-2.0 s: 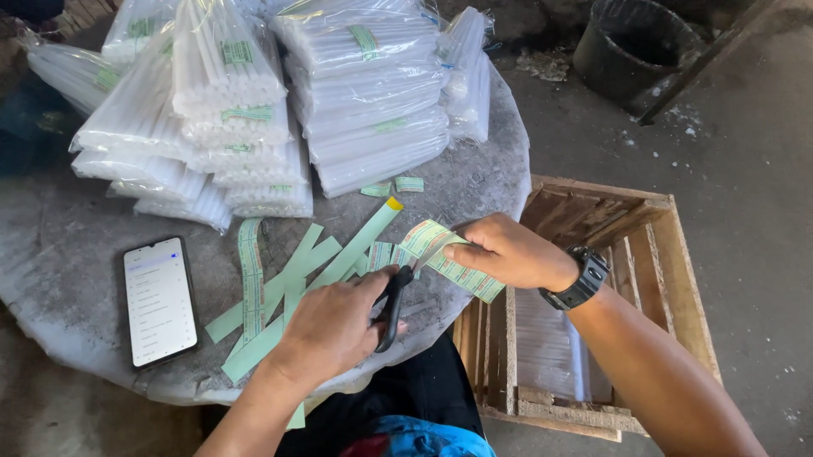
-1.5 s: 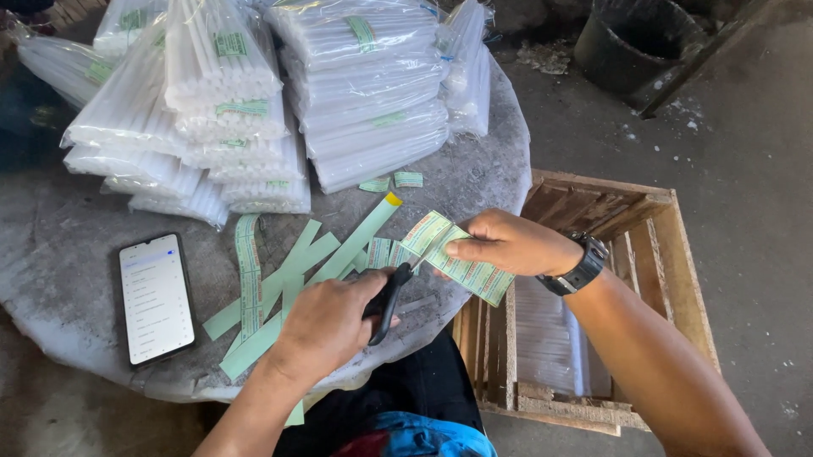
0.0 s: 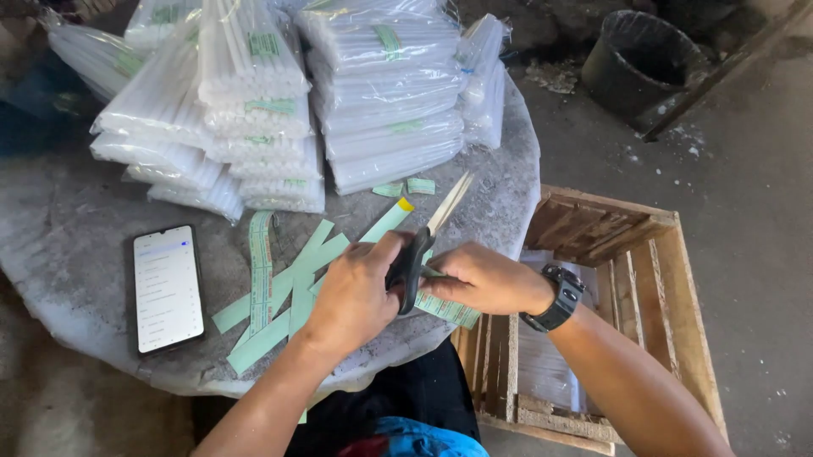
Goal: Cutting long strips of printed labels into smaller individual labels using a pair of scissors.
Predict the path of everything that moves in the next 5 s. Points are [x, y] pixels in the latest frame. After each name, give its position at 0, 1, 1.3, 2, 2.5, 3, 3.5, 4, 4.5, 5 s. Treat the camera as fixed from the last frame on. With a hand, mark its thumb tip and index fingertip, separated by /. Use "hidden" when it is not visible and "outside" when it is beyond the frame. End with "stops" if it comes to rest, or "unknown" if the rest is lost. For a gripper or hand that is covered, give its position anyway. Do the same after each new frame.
black-handled scissors: [420, 242] [390, 272] [404, 267] [407, 268] [406, 273] [404, 271] [389, 283] [411, 274] stops
green printed label strips: [445, 298] [462, 233] [454, 251] [460, 250] [459, 250] [448, 253] [467, 228] [457, 246] [454, 250] [456, 254]
left hand: [399, 283]/[409, 241] [387, 327]/[386, 269] [397, 317]/[398, 259] [400, 315]/[397, 261] [393, 316]/[392, 276] [380, 315]/[399, 273] [387, 327]/[386, 289] [413, 331]/[404, 271] [413, 332]/[402, 270] [395, 319]/[400, 277]
right hand: [426, 284]/[434, 295] [478, 257]/[463, 266] [475, 270]/[524, 283] [478, 272]/[479, 286] [476, 272]/[460, 287] [458, 275]/[455, 292] [459, 238]/[461, 265] [458, 257]/[473, 280] [458, 264]/[460, 282] [452, 263]/[455, 286]

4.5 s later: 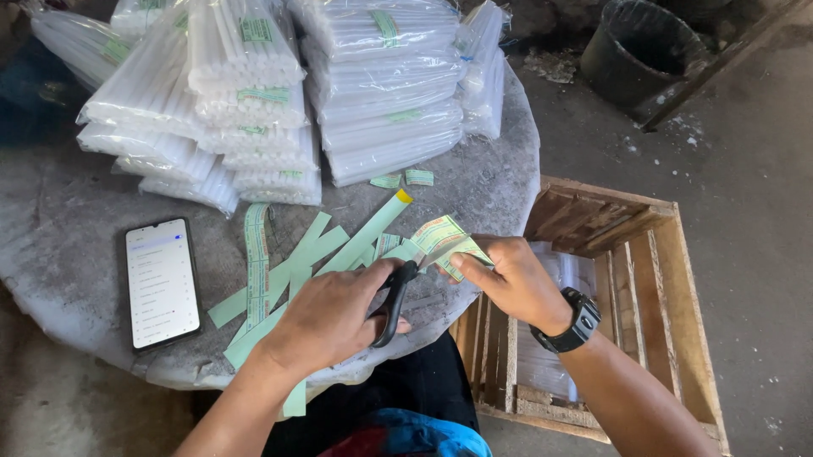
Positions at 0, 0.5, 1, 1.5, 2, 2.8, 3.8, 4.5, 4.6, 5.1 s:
black-handled scissors: [406, 272] [406, 274] [411, 273] [390, 253] [413, 238] [393, 273] [416, 266] stops
green printed label strips: [451, 246] [453, 250] [447, 253] [447, 250] [434, 283] [474, 221] [454, 237] [455, 237] [456, 234] [448, 237]
left hand: [410, 330]/[398, 267] [391, 316]/[396, 274] [404, 318]/[405, 268] [396, 299]/[392, 277] [406, 286]/[407, 251] [401, 329]/[398, 277] [405, 315]/[414, 259] [397, 310]/[409, 265] [400, 313]/[409, 268] [416, 313]/[412, 266]
right hand: [454, 261]/[456, 279] [449, 260]/[452, 283] [437, 265]/[457, 294] [450, 255]/[458, 276] [423, 291]/[461, 307] [476, 240]/[462, 229] [457, 253]/[445, 251] [459, 255]/[443, 252] [459, 255]/[444, 251] [452, 256]/[441, 264]

